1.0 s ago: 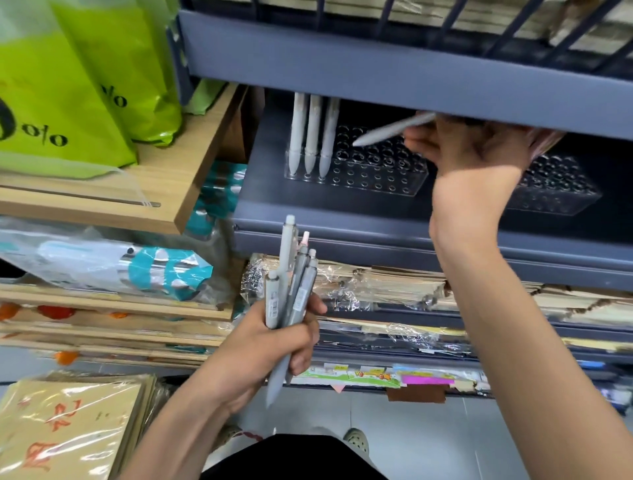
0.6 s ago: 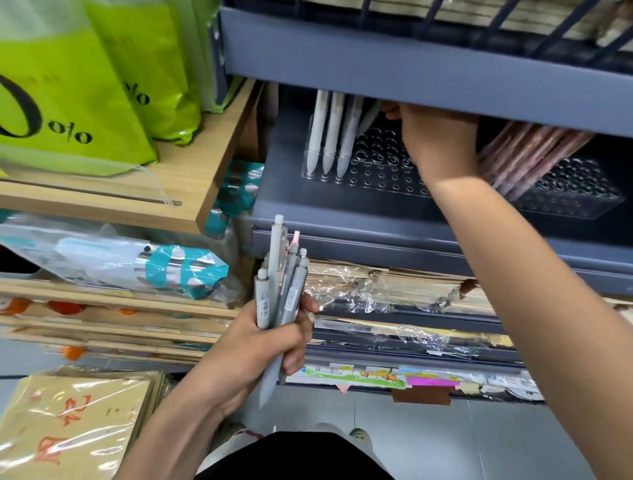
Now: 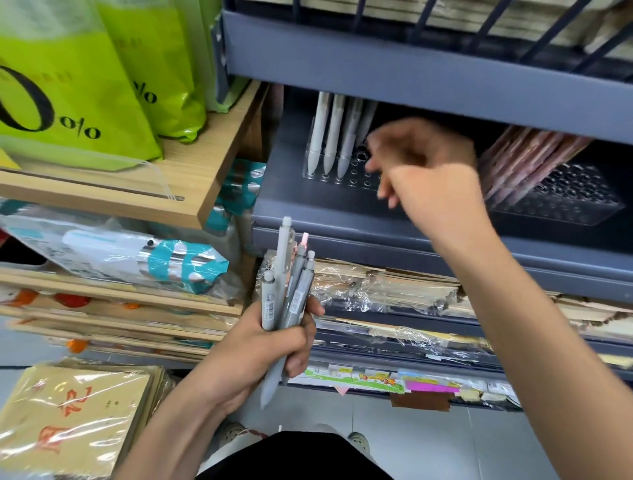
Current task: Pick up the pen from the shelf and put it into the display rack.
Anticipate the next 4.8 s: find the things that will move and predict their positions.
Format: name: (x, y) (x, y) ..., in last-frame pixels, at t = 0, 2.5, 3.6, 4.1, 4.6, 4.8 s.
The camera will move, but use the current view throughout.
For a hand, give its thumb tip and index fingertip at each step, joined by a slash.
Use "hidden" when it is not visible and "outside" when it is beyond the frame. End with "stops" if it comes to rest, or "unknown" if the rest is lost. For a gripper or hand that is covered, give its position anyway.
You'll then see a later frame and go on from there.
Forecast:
bunch of gray and pink pens: (287, 295) (346, 311) hidden hidden hidden (315, 312)
gray retractable pen: (299, 300) (358, 310) hidden hidden hidden hidden
pink patterned pen: (303, 243) (363, 249) hidden hidden hidden (314, 290)
left hand: (307, 344)/(325, 318) (381, 347)/(380, 328) unknown
right hand: (377, 141)/(368, 145) (372, 282)/(377, 283) unknown

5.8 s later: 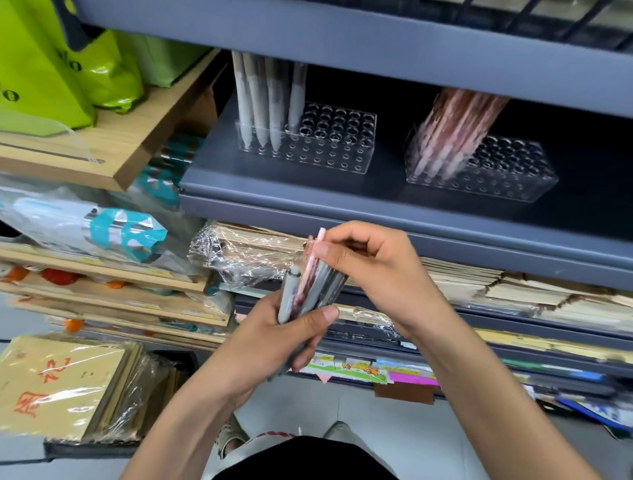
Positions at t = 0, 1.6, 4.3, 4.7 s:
bunch of gray and pink pens: (308, 290) (351, 300) (200, 262) (201, 267)
pink patterned pen: (310, 270) (500, 130) hidden hidden
gray retractable pen: hidden (352, 287) hidden (292, 111)
dark gray retractable pen: hidden (383, 296) (202, 252) (204, 262)
whitish retractable pen: hidden (350, 284) (200, 247) (202, 253)
pale gray retractable pen: hidden (330, 304) (183, 255) (183, 260)
left hand: (336, 313)/(317, 328) (376, 313)/(363, 330) (212, 258)/(225, 278) (214, 271)/(227, 281)
right hand: (316, 249)/(314, 250) (528, 115)/(515, 122) unknown

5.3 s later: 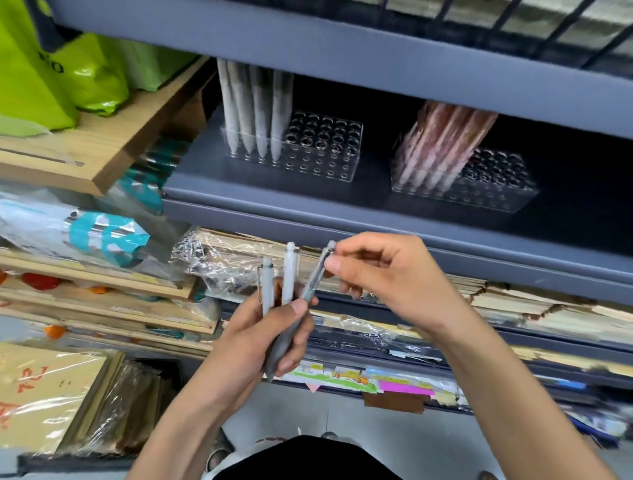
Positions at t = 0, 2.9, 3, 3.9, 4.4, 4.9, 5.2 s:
bunch of gray and pink pens: (285, 299) (211, 292) (218, 288) hidden hidden hidden hidden
dark gray retractable pen: (306, 295) (294, 104) (294, 104) (294, 104) hidden hidden hidden
whitish retractable pen: (289, 279) (230, 286) (235, 282) (327, 130) (303, 108) (296, 109) (291, 106)
pale gray retractable pen: (267, 290) (198, 281) (204, 282) (191, 262) (176, 259) (202, 261) (249, 240)
left hand: (304, 305)/(310, 308) (228, 285)/(233, 278) (229, 281)/(224, 284) (193, 235)/(225, 253) (169, 232)/(205, 268) (205, 272)/(219, 256) (248, 262)/(250, 240)
right hand: (328, 266)/(326, 264) (312, 103)/(310, 118) (277, 179)/(275, 187) (329, 134)/(336, 116) (329, 80)/(333, 69) (319, 79)/(328, 74) (256, 205)/(257, 203)

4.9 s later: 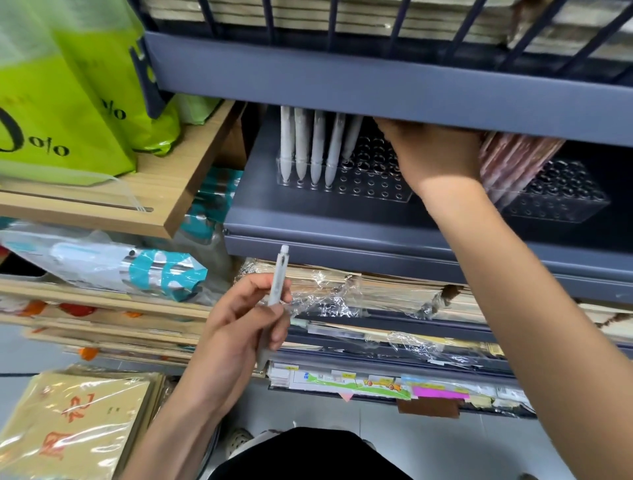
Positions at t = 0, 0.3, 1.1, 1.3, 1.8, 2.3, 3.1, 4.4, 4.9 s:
pale gray retractable pen: (274, 299) (328, 278) (389, 140) (364, 137) (352, 140) (346, 143) hidden hidden hidden
left hand: (279, 311)/(291, 292) (327, 300)/(325, 276) (304, 249)/(286, 211) (302, 249)/(286, 210) (297, 250)/(287, 210) (295, 262)/(292, 225) outside outside unknown
right hand: (383, 106)/(386, 98) (337, 244)/(336, 240) (418, 127)/(415, 125) (395, 114)/(391, 125) (372, 98)/(387, 78) (403, 138)/(390, 132) outside outside outside

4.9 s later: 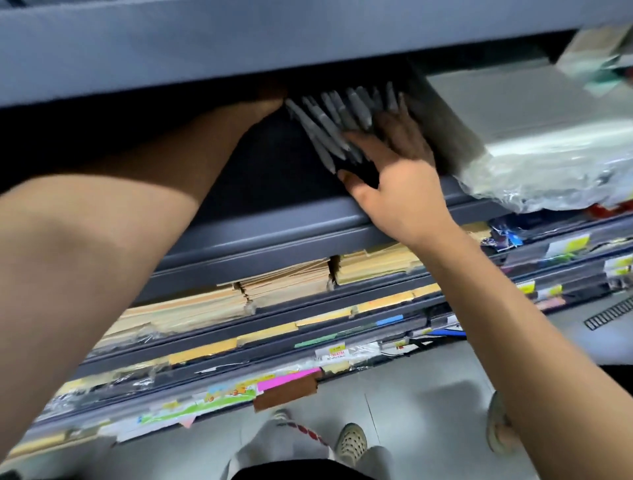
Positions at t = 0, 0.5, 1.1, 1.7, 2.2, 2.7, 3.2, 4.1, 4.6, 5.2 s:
handful of gray and pink pens: (321, 129) (321, 129) (330, 139) (325, 140) (270, 156) (234, 157) (226, 161) (140, 439) outside outside
white retractable pen: hidden hidden hidden hidden hidden hidden hidden (292, 353) outside outside
blue-gray retractable pen: hidden hidden hidden hidden hidden hidden hidden (129, 369) outside outside
right hand: (345, 171)/(347, 131) (347, 172)/(348, 130) (405, 156)/(388, 128) (409, 160)/(391, 120) (400, 155)/(383, 136) (324, 134)/(329, 131) (322, 147)/(320, 136) (301, 403)/(297, 370) outside outside

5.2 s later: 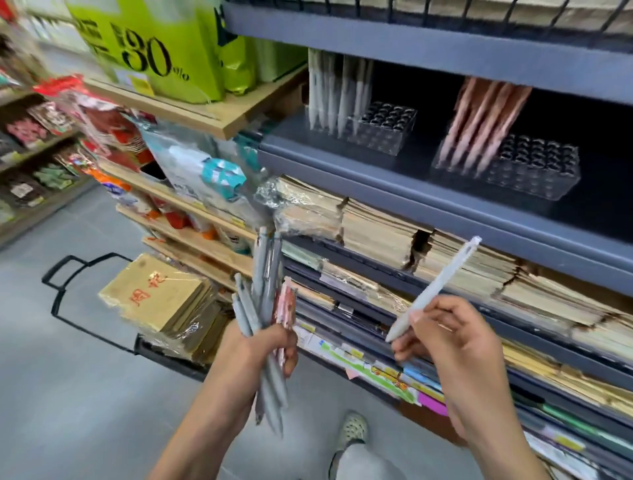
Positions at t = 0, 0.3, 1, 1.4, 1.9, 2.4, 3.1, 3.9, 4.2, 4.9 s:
handful of gray and pink pens: (266, 317) (261, 244) (253, 203) (234, 193) (236, 201) (257, 205) (270, 215) (311, 215) (315, 205) (321, 197)
white retractable pen: (434, 288) (416, 195) (369, 91) (359, 92) (354, 97) (352, 96) (353, 96) (347, 93) stops
blue-gray retractable pen: (272, 277) (269, 211) (267, 177) (253, 172) (257, 182) (275, 184) (285, 190) (335, 191) (346, 185) (359, 171)
left hand: (297, 347)/(291, 341) (287, 267)/(286, 261) (267, 221)/(264, 230) (242, 213)/(238, 219) (240, 224)/(238, 225) (264, 228)/(268, 227) (285, 236)/(284, 232) (327, 236)/(327, 231) (335, 218)/(336, 221) (330, 213)/(348, 208)
right hand: (410, 316)/(412, 314) (395, 221)/(403, 213) (369, 98)/(377, 97) (364, 94)/(373, 98) (358, 87)/(376, 93) (355, 92)/(368, 107) (355, 108)/(364, 118) (346, 182)/(345, 184) (361, 174)/(355, 176) (382, 149)/(374, 156)

